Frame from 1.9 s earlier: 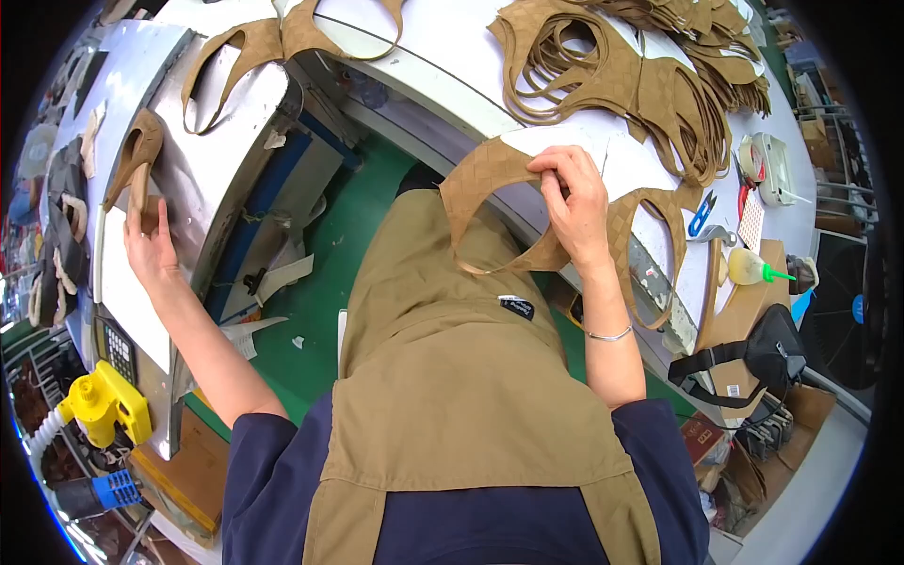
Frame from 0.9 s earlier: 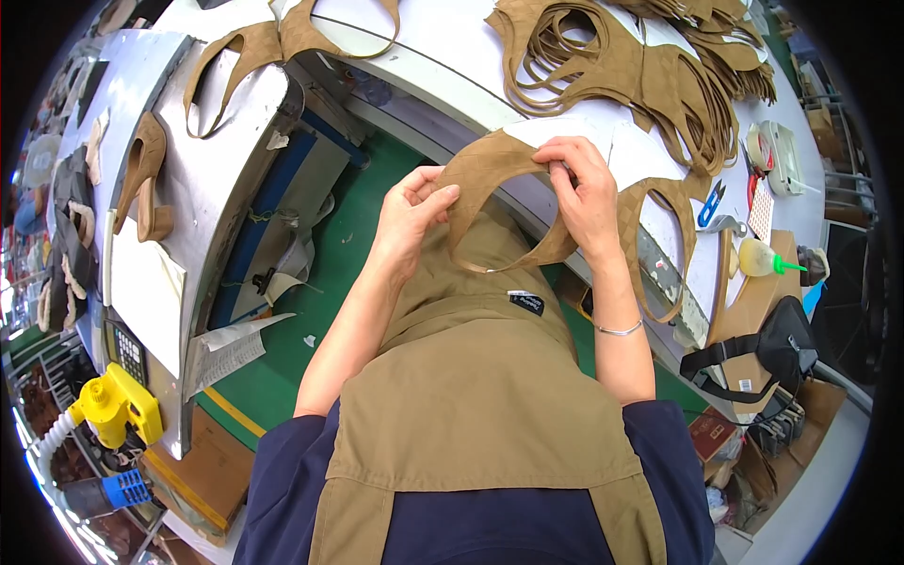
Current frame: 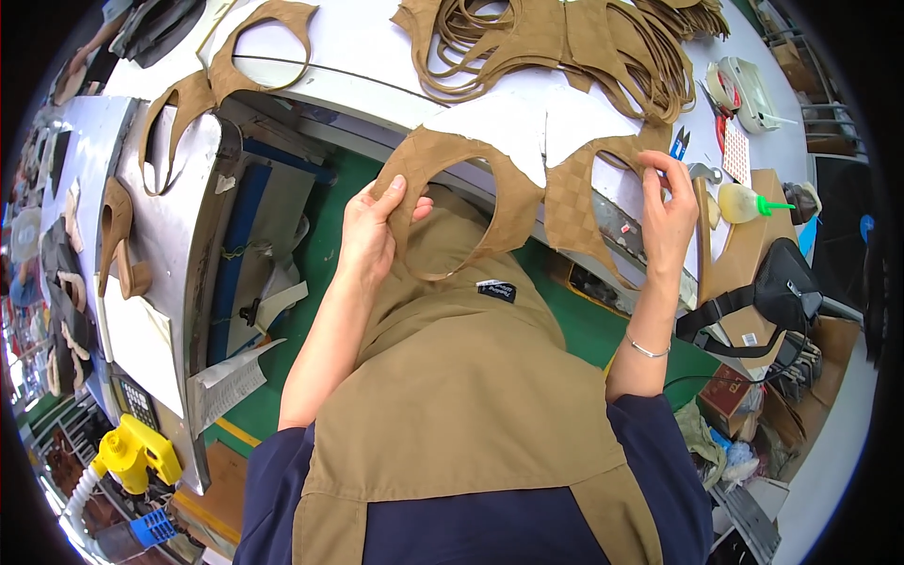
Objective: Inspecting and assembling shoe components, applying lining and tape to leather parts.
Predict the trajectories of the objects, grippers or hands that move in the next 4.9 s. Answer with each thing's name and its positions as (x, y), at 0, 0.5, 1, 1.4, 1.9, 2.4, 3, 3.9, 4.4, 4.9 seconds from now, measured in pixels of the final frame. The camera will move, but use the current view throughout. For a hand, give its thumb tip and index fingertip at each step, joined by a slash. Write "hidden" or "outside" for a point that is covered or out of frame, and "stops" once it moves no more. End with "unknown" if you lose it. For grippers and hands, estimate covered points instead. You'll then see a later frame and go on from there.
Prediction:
joined pair of brown suede shoe uppers with white toes: (534, 198) (523, 199) (528, 198) (533, 195) (542, 197) (546, 201) (544, 185) stops
left hand: (402, 176)/(410, 172) (397, 175)/(404, 172) (384, 185)/(372, 154) (512, 197)/(498, 215) (520, 182)/(501, 207) (538, 172)/(517, 195) (526, 194)/(512, 145) (517, 152)/(529, 124) (513, 156)/(523, 134) (509, 116)/(542, 96)
right hand: (653, 169)/(647, 158) (538, 199)/(540, 174) (535, 149)/(542, 146) (542, 145)/(549, 142) (557, 138)/(564, 134) (543, 137)/(551, 132) (558, 129)/(566, 128) (551, 129)/(561, 127) (553, 128)/(557, 126) (541, 138)/(544, 133)

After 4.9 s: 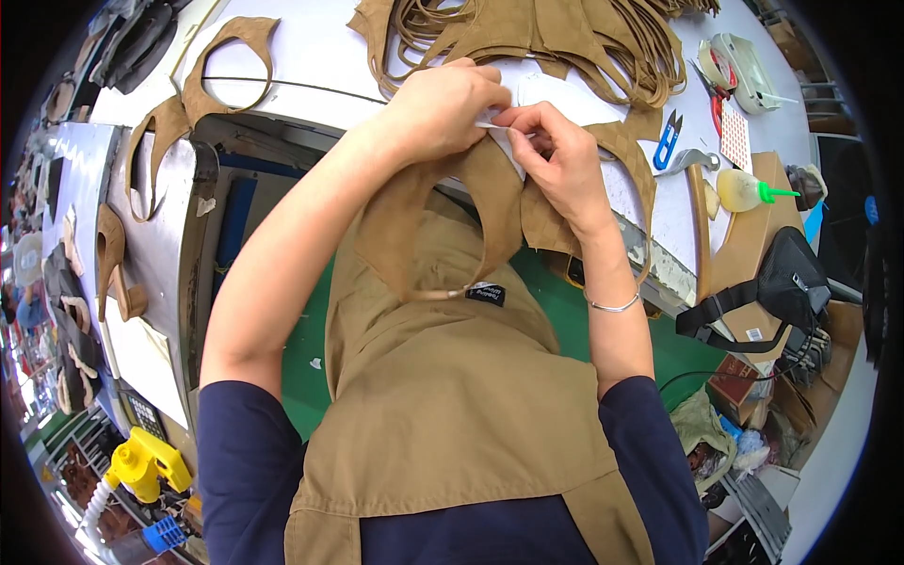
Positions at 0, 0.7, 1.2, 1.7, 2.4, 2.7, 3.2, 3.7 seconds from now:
joined pair of brown suede shoe uppers with white toes: (511, 186) (512, 176) (510, 178) (480, 149) (489, 165) (503, 165) (501, 156) (492, 172)
left hand: (477, 113)/(511, 88) (486, 126)/(494, 114) (478, 135)/(498, 124) (430, 84)/(472, 64) (510, 140)/(527, 91) (521, 115)/(533, 89) (523, 88)/(527, 81) (516, 120)/(544, 99)
right hand: (512, 134)/(515, 128) (508, 144)/(506, 135) (507, 149)/(506, 139) (599, 162)/(608, 143) (574, 116)/(564, 82) (574, 120)/(569, 81) (578, 84)/(575, 76) (613, 99)/(607, 90)

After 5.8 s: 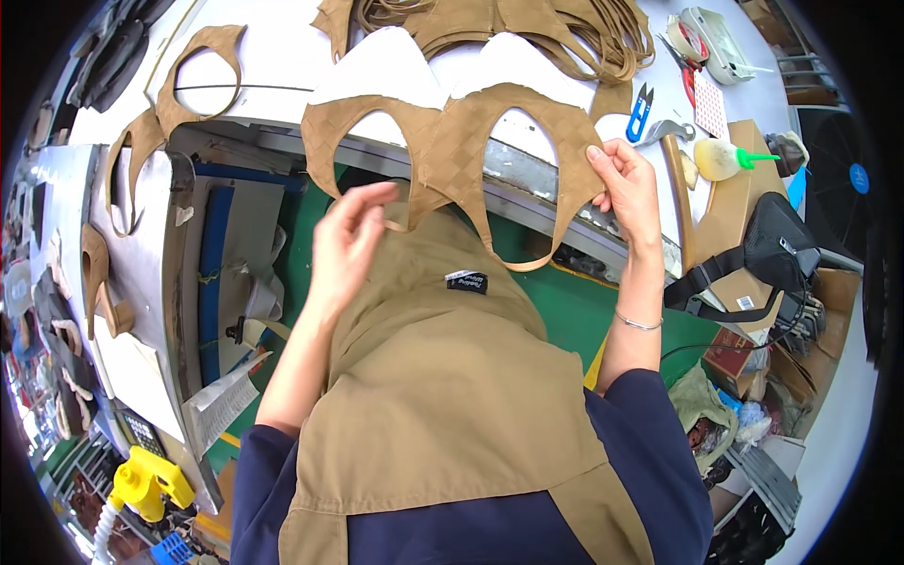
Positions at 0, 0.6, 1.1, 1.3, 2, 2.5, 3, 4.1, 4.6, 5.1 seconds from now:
joined pair of brown suede shoe uppers with white toes: (445, 141) (433, 157) (311, 288) (290, 241) (360, 244) (337, 222) (335, 222) (323, 224) (325, 226) (331, 220)
left hand: (377, 202)/(389, 181) (416, 268)/(437, 253) (278, 314)/(310, 295) (311, 274)/(329, 259) (326, 231)/(360, 212) (323, 230)/(352, 218) (326, 229)/(349, 226) (336, 229)/(361, 234) (348, 228)/(373, 231) (352, 225)/(375, 226)
right hand: (588, 149)/(587, 157) (447, 234)/(452, 233) (300, 287)/(300, 287) (310, 257)/(304, 247) (376, 268)/(377, 279) (391, 289)/(394, 307) (392, 293)/(390, 306) (379, 282)/(381, 291) (385, 255)/(386, 248) (385, 262)/(386, 251)

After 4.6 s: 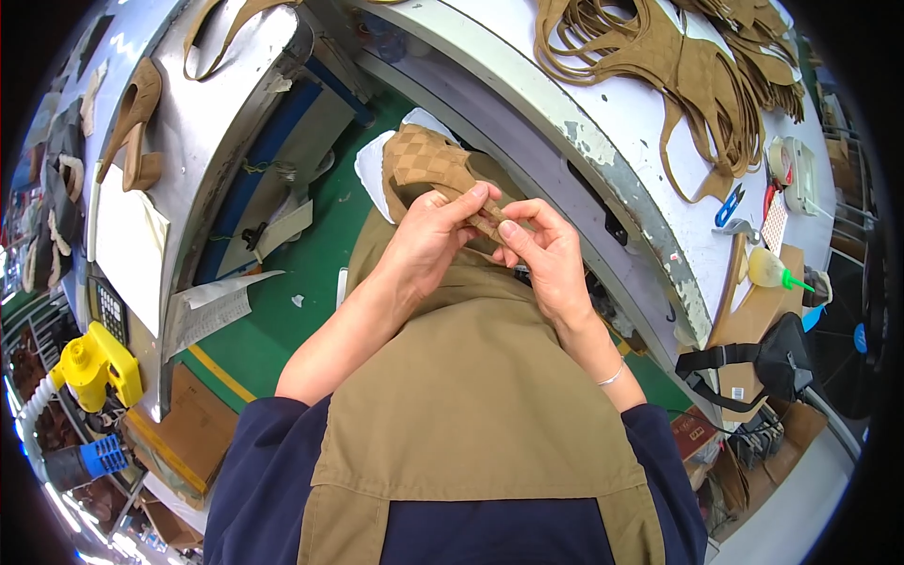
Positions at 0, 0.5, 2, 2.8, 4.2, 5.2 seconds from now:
joined pair of brown suede shoe uppers with white toes: (431, 167) (438, 164) (553, 91) (576, 66) (573, 106) (577, 98)
left hand: (478, 181)/(495, 196) (479, 180)/(496, 191) outside (381, 20)/(358, 17) (437, 56)/(440, 70) (430, 59)/(432, 74)
right hand: (501, 224)/(500, 217) (499, 230)/(498, 219) (777, 133)/(735, 92) (722, 114)/(740, 101) (582, 28)/(591, 31) (688, 172)/(694, 174)

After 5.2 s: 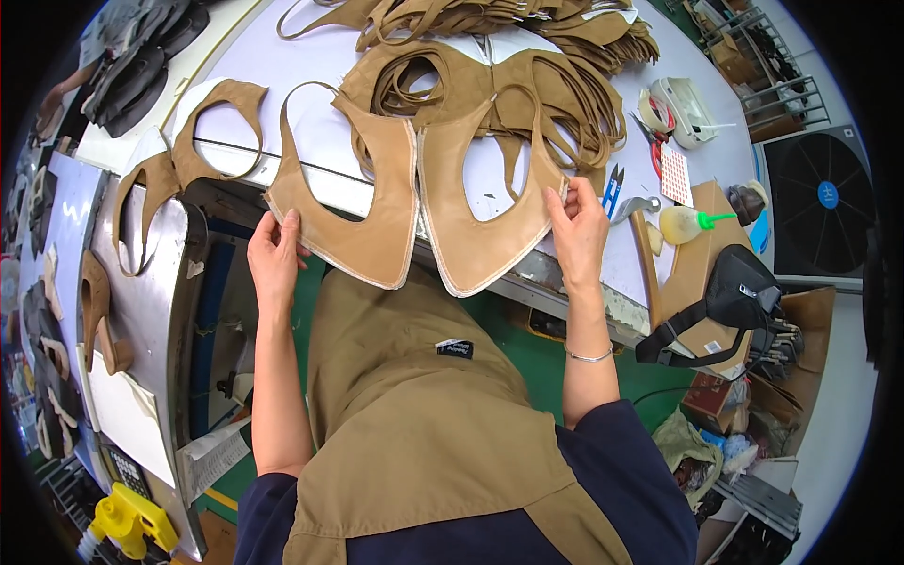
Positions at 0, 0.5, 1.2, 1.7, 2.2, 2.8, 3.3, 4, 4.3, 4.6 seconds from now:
joined pair of brown suede shoe uppers with white toes: (420, 184) (422, 182) (451, 169) (482, 155) (468, 151) (418, 189) (419, 186) (433, 181) stops
left hand: (292, 209)/(301, 217) (293, 210)/(303, 219) (353, 314)/(334, 298) (372, 313)/(345, 289) (366, 314)/(341, 292) (354, 318)/(330, 295) stops
right hand: (549, 191)/(559, 188) (552, 187)/(558, 182) (560, 184)/(565, 191) (576, 179)/(577, 184) (566, 180)/(571, 190) (552, 191)/(557, 197) (549, 194)/(555, 201) (556, 187)/(559, 196) (559, 188)/(559, 195) (557, 187)/(558, 185)

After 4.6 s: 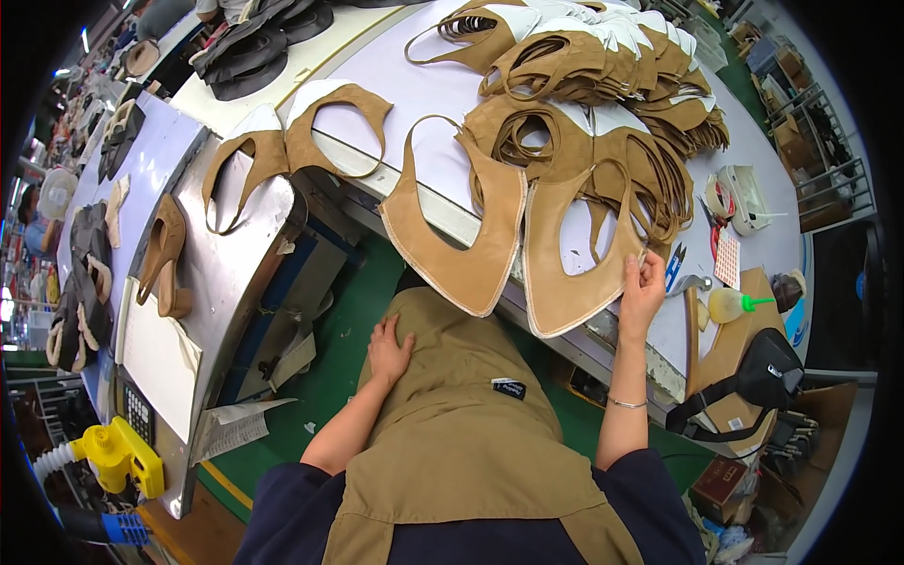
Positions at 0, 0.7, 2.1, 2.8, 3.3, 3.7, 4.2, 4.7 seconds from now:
blue thread snips: (674, 267) (675, 263) (530, 202) (534, 200) (535, 200) (535, 199) (555, 209) (529, 192)
left hand: (410, 335)/(394, 311) (497, 198)/(460, 165) (498, 191)/(496, 191) stops
right hand: (629, 255)/(629, 253) (668, 263)/(683, 250) (530, 206)/(533, 181) (532, 203)/(534, 175) (532, 204)/(533, 177) (534, 204)/(536, 180) (551, 186)/(540, 168) (528, 198)/(526, 172)

